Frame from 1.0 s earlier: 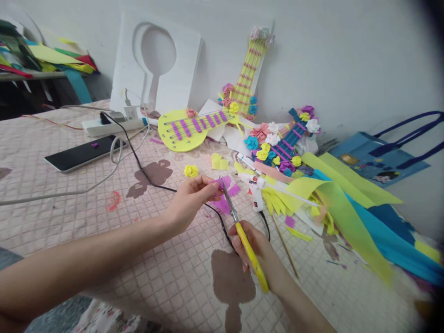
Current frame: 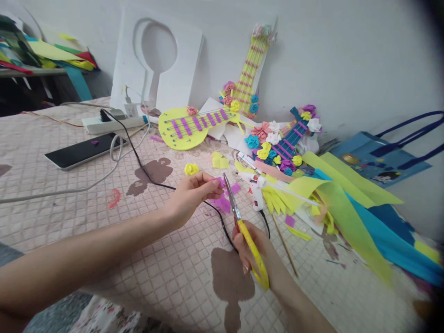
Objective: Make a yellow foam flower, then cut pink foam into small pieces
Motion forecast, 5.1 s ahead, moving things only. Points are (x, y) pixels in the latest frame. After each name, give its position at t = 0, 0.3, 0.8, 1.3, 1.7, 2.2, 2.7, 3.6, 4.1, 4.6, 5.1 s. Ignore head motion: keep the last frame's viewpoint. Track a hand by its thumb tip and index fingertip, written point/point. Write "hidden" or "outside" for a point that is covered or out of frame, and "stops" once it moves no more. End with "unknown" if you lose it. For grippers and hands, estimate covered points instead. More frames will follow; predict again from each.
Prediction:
yellow-handled scissors: (240, 225) (255, 214) (257, 212) (256, 213) (256, 213) (255, 214) (251, 217) (256, 211) (255, 212) (253, 214) (252, 214)
small pink-purple foam piece: (220, 183) (232, 216) (235, 233) (235, 233) (235, 234) (235, 232) (236, 228) (230, 226) stops
left hand: (223, 184)/(217, 188) (236, 216)/(228, 219) (238, 233)/(231, 236) (238, 234)/(232, 237) (238, 235)/(232, 237) (238, 231)/(233, 225) (240, 233)/(235, 226) (225, 228)/(234, 229) (235, 228)/(232, 228) (237, 227)/(232, 227) (236, 226)/(231, 220)
right hand: (232, 232)/(236, 242) (239, 227)/(244, 227) (238, 232)/(245, 226) (238, 232)/(244, 226) (237, 234)/(243, 227) (235, 232)/(245, 226) (234, 234)/(244, 226) stops

